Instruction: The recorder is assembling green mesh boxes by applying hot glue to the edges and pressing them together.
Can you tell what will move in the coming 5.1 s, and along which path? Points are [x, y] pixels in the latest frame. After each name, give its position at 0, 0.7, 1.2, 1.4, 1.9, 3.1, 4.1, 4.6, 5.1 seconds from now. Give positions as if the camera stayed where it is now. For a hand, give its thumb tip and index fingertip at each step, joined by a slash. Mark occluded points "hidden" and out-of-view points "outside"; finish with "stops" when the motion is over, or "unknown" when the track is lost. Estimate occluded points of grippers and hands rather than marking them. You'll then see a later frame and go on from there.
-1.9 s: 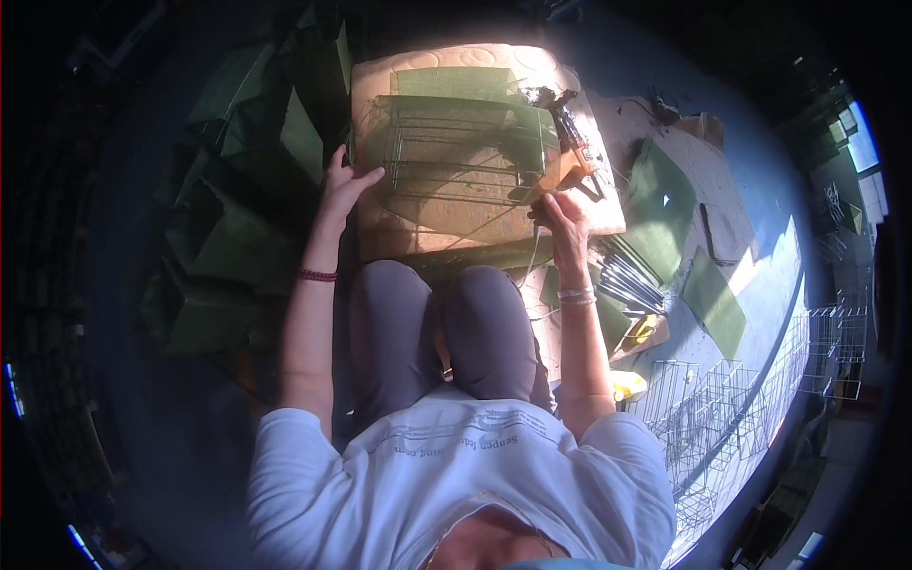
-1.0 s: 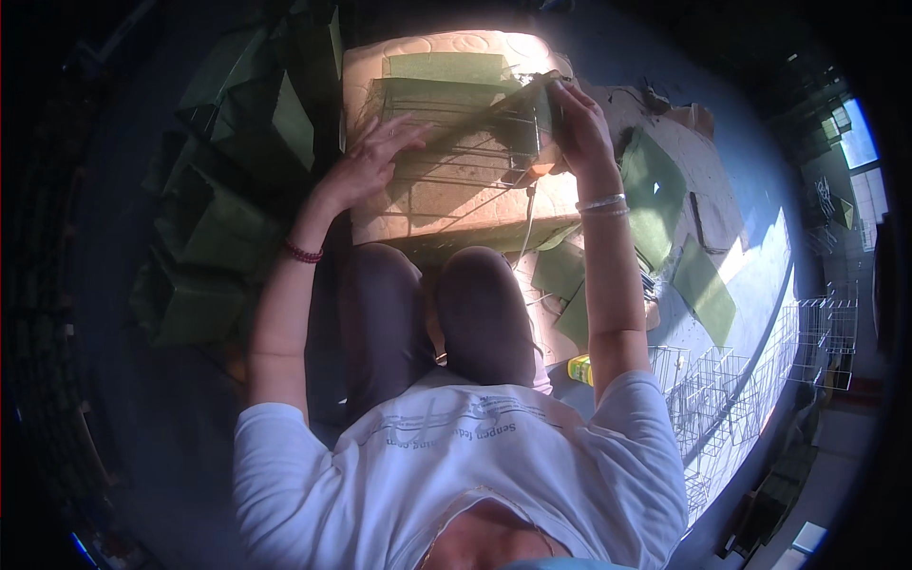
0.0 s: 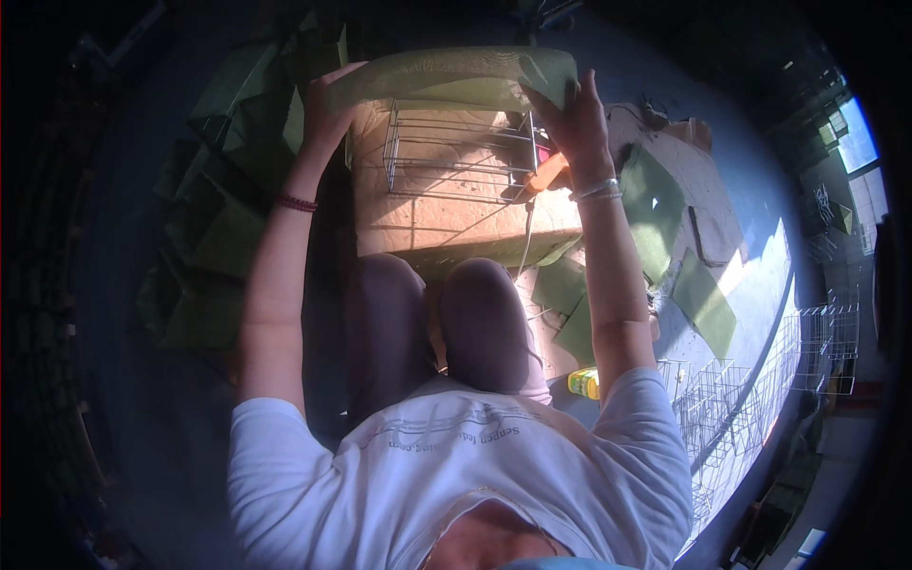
green mesh sheet: [453, 74] [448, 29] [482, 163] [494, 166] [462, 137] [427, 133] [442, 117] [425, 127] [456, 127]
black-handled scissors: hidden hidden hidden hidden hidden [476, 51] [403, 100] [455, 117] [415, 156]
left hand: [371, 73]/[372, 61] [392, 31]/[383, 36] [434, 204]/[452, 183] [420, 208]/[443, 176] [364, 123]/[356, 95] [372, 135]/[373, 132] [383, 114]/[418, 143] [376, 141]/[366, 120] [379, 117]/[379, 112]
right hand: [585, 72]/[550, 62] [503, 86]/[486, 58] [582, 223]/[570, 201] [614, 234]/[585, 218] [580, 305]/[574, 302] [495, 53]/[495, 60] [389, 109]/[376, 103] [443, 138]/[434, 121] [434, 140]/[401, 176]

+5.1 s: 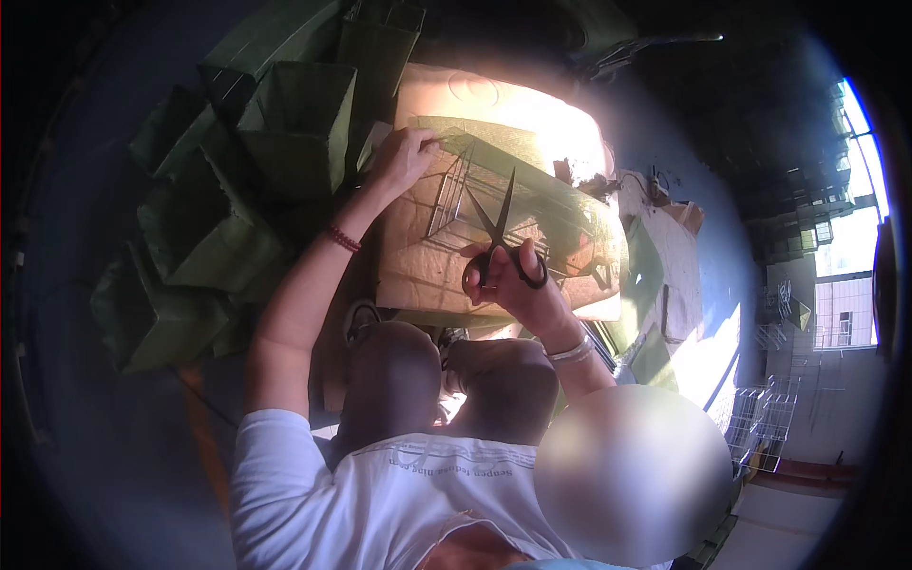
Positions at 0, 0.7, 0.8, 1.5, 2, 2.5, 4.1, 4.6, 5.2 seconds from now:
black-handled scissors: [499, 242] [471, 183] [471, 181] [471, 183] [466, 174] [469, 173] [591, 154] [591, 123] [478, 257]
left hand: [436, 147]/[435, 139] [435, 149]/[432, 148] [436, 151]/[433, 151] [434, 155]/[435, 153] [434, 161]/[431, 164] [438, 153]/[427, 139] [436, 172]/[439, 176] [452, 179]/[448, 192] [440, 170]/[441, 176]
right hand: [535, 239]/[469, 253] [492, 173]/[451, 202] [492, 170]/[453, 198] [486, 169]/[456, 199] [479, 160]/[449, 190] [477, 164]/[453, 194] [589, 153]/[584, 149] [600, 135]/[576, 128] [506, 260]/[462, 274]

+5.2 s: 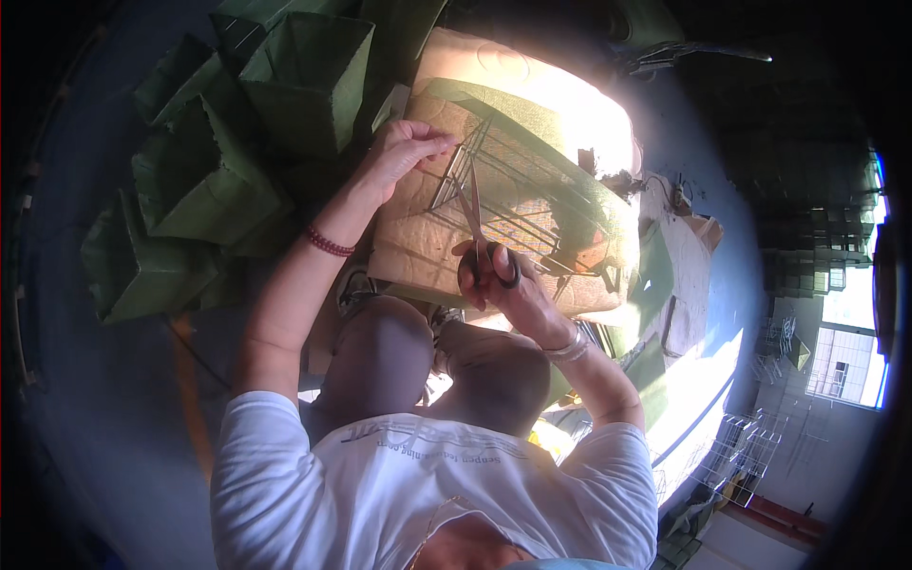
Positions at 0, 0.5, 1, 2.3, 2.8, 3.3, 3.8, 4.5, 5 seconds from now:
green mesh sheet: [524, 168] [521, 165] [530, 165] [545, 182] [540, 152] [532, 153] [586, 97] [621, 91] [603, 83]
black-handled scissors: [479, 239] [474, 222] [480, 240] [628, 93] [585, 107] [584, 114] stops
left hand: [452, 140]/[452, 146] [455, 143]/[455, 147] [401, 128]/[407, 133] [485, 82]/[491, 97] [496, 67]/[507, 64] [518, 55]/[540, 52] [516, 54]/[534, 42] [536, 57]/[540, 34] [524, 51]/[530, 36]
right hand: [509, 247]/[460, 255] [496, 222]/[460, 239] [514, 250]/[458, 260] [612, 112]/[614, 112] [564, 102]/[576, 113] [571, 148]/[568, 130] [667, 145]/[663, 127] [678, 162]/[675, 151] [684, 159]/[668, 147]

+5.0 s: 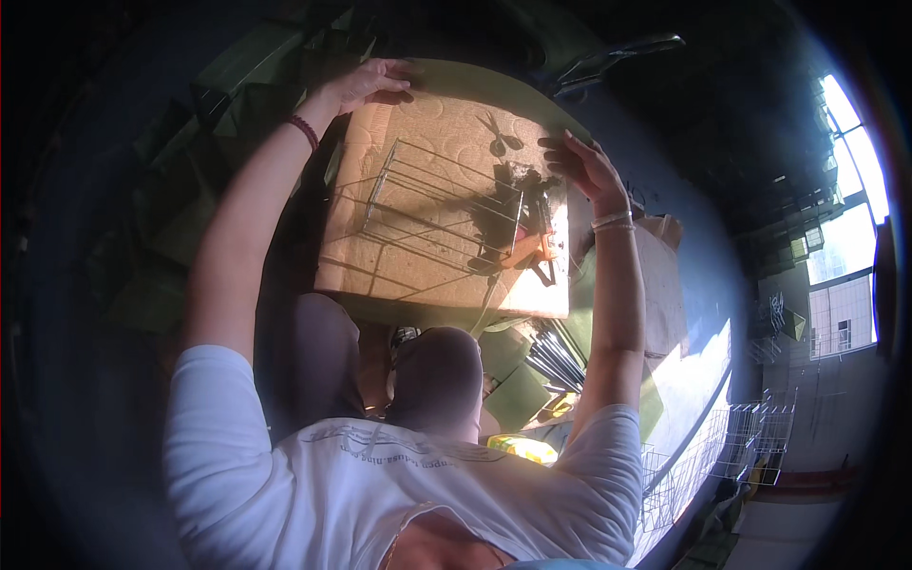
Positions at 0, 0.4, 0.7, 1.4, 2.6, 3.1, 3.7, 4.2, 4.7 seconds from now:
green mesh sheet: [484, 94] [466, 86] [431, 114] [510, 207] [430, 186] [431, 190] [442, 190] [437, 181] [408, 195]
wire box frame: [442, 207] [442, 207] [442, 207] [442, 207] [442, 207] [442, 207] [442, 207] [442, 207] [420, 226]
left hand: [412, 85]/[420, 72] [362, 61]/[372, 53] outside [363, 128]/[349, 108] [432, 29]/[431, 9] [405, 87]/[367, 62] [405, 103]/[399, 87] [401, 100]/[385, 101] [341, 179]/[341, 168]
right hand: [567, 134]/[553, 130] [545, 95]/[519, 90] [539, 69]/[510, 51] [479, 236]/[468, 226] [400, 355]/[396, 319] [567, 308]/[564, 300] [509, 276]/[504, 272] [501, 267]/[503, 264] [480, 279]/[482, 275]

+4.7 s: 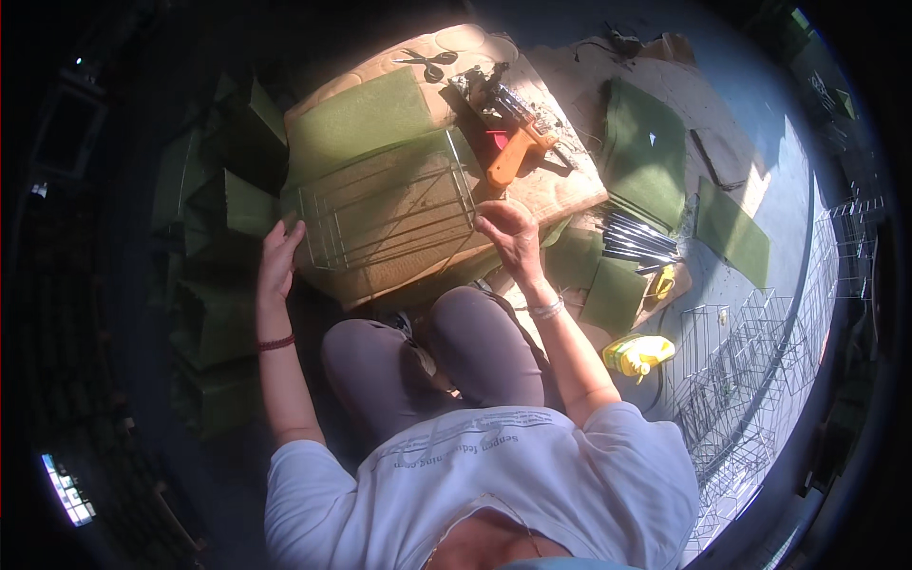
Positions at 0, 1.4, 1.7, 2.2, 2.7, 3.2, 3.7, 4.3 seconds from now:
green mesh sheet: [378, 178] [376, 188] [365, 190] [357, 193] [374, 183] [391, 175] stops
wire box frame: [388, 207] [389, 209] [389, 206] [389, 208] [389, 204] [382, 218] [373, 224] [379, 217]
left hand: [297, 217]/[297, 205] [287, 165]/[292, 165] [280, 179]/[282, 174] [275, 176]/[279, 167] [261, 194]/[269, 189] [283, 241]/[276, 224] [296, 249]/[289, 233] [314, 262]/[300, 240]
right hand: [478, 218]/[479, 212] [478, 225]/[483, 213] [474, 231]/[476, 228] [469, 237]/[472, 232] [485, 207]/[481, 208] [489, 201]/[488, 204] [492, 200]/[490, 200] [481, 206]/[485, 201]

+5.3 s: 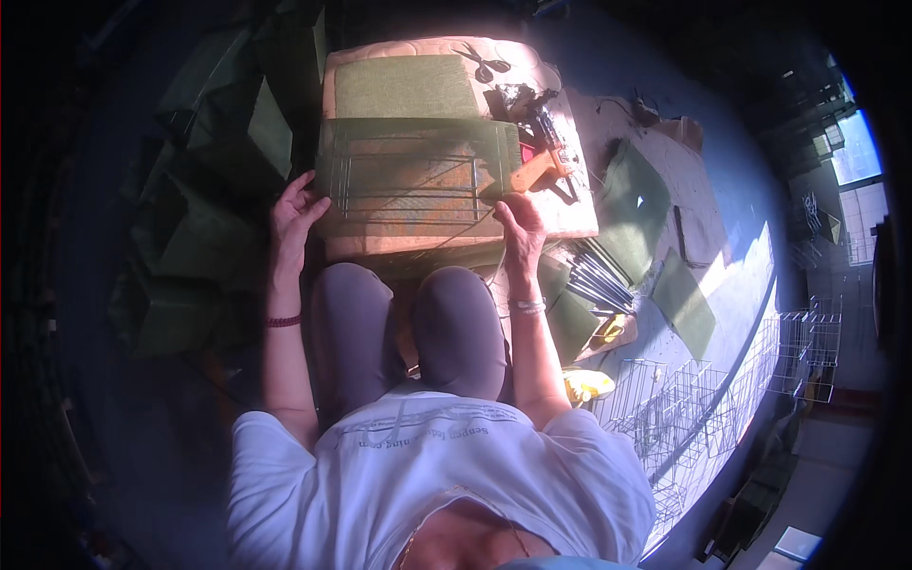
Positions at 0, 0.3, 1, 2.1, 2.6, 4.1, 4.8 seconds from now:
green mesh sheet: [416, 150] [418, 149] [410, 120] [391, 104] [419, 125] [400, 152] [401, 152]
left hand: [325, 200]/[313, 173] [325, 199]/[306, 169] [286, 166]/[276, 130] [235, 127]/[245, 103] [402, 260]/[407, 243] [315, 111]/[295, 117] [306, 143]/[287, 124]
right hand: [500, 205]/[505, 196] [513, 195]/[523, 180] [531, 106]/[528, 94] [529, 65]/[523, 56] [398, 11]/outside [516, 85]/[520, 82] [487, 200]/[499, 214]

